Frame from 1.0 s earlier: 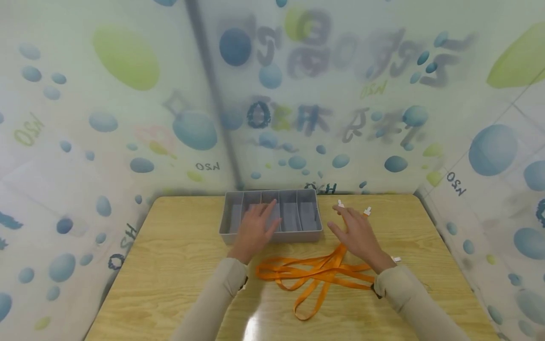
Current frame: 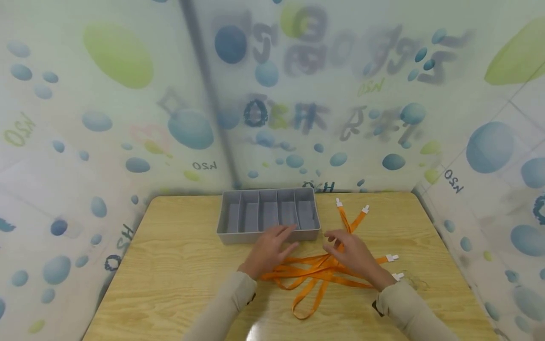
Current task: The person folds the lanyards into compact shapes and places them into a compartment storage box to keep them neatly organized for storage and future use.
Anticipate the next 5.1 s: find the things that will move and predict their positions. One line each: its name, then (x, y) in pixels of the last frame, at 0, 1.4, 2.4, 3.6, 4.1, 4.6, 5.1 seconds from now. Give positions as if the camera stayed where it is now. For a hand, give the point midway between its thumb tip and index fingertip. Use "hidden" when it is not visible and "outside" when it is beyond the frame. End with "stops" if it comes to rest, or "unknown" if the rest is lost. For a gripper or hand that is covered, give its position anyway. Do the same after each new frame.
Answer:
orange lanyard with white clip: (318, 276) (315, 274) (313, 273) (310, 268) (310, 259) (311, 257) (315, 253)
left hand: (294, 236) (297, 272) (293, 277) (294, 273) (298, 269) (299, 268) (302, 262)
right hand: (319, 241) (316, 269) (316, 275) (315, 266) (313, 260) (315, 256) (319, 249)

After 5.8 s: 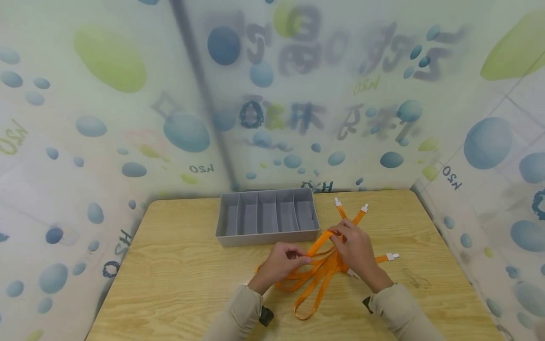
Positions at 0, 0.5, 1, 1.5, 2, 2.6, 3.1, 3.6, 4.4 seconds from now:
orange lanyard with white clip: (319, 243) (318, 238) (316, 235) (314, 236) (311, 238) (310, 238) (307, 237) (303, 235) (301, 239)
left hand: (306, 261) (309, 258) (311, 258) (312, 256) (307, 238) (310, 241) (302, 235) (290, 222) (292, 218)
right hand: (324, 234) (322, 226) (317, 218) (313, 215) (310, 215) (306, 219) (307, 225) (305, 239) (306, 252)

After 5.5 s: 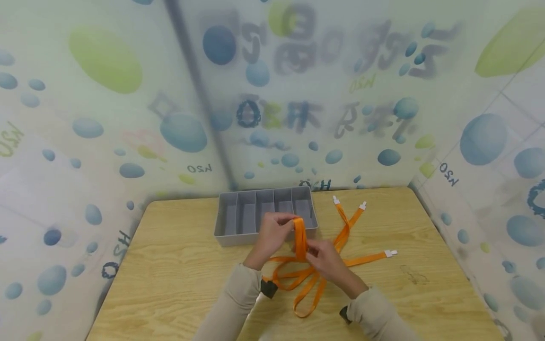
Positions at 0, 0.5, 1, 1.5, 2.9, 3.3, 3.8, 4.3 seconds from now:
orange lanyard with white clip: (300, 240) (298, 240) (298, 244) (305, 245) (312, 235) (309, 234) stops
left hand: (295, 221) (292, 219) (291, 225) (297, 235) (304, 236) stops
right hand: (294, 252) (289, 253) (290, 253) (294, 251) (301, 234) (299, 234) (299, 237) (302, 242)

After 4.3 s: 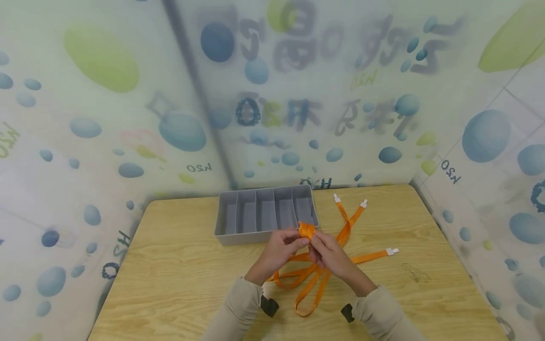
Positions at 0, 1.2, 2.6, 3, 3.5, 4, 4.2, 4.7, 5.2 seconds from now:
orange lanyard with white clip: (307, 230) (304, 218) (301, 206) (302, 208) (305, 218) stops
left hand: (305, 238) (301, 225) (297, 212) (298, 213) (298, 211) (299, 218) (302, 223) (313, 237) (327, 249)
right hand: (303, 241) (312, 220) (310, 218) (310, 219) (310, 218) (325, 217) (335, 217) (346, 223) (346, 227)

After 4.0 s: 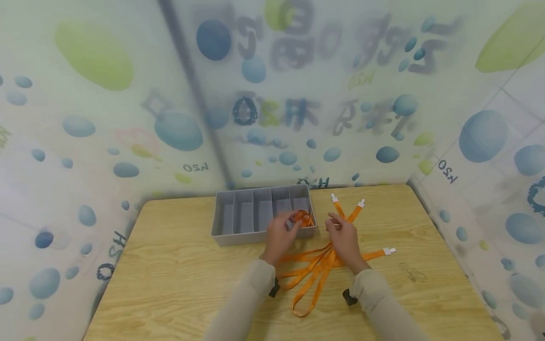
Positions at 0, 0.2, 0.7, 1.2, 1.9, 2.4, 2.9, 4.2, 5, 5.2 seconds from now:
orange lanyard with white clip: (329, 262) (329, 262) (329, 262) (329, 262) (330, 253) (330, 251) (330, 250) (326, 249) (325, 240) (326, 238)
left hand: (296, 218) (299, 223) (310, 237) (325, 250) (331, 259) (329, 256) (328, 248) stops
right hand: (322, 217) (333, 217) (344, 223) (344, 227) (340, 230) (337, 233) (333, 233) (329, 222) (324, 223) (323, 226)

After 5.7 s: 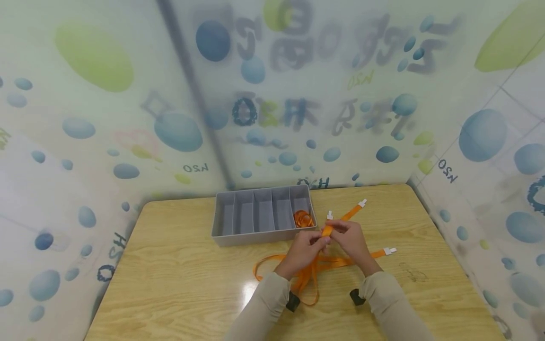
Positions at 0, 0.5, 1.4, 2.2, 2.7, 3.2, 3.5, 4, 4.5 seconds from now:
left hand: (326, 242) (322, 240) (320, 234) (319, 236) (318, 235) (317, 231) (317, 232) (320, 242) (318, 241)
right hand: (323, 227) (324, 222) (323, 221) (324, 221) (324, 214) (323, 212) (321, 215) (316, 223) (314, 222)

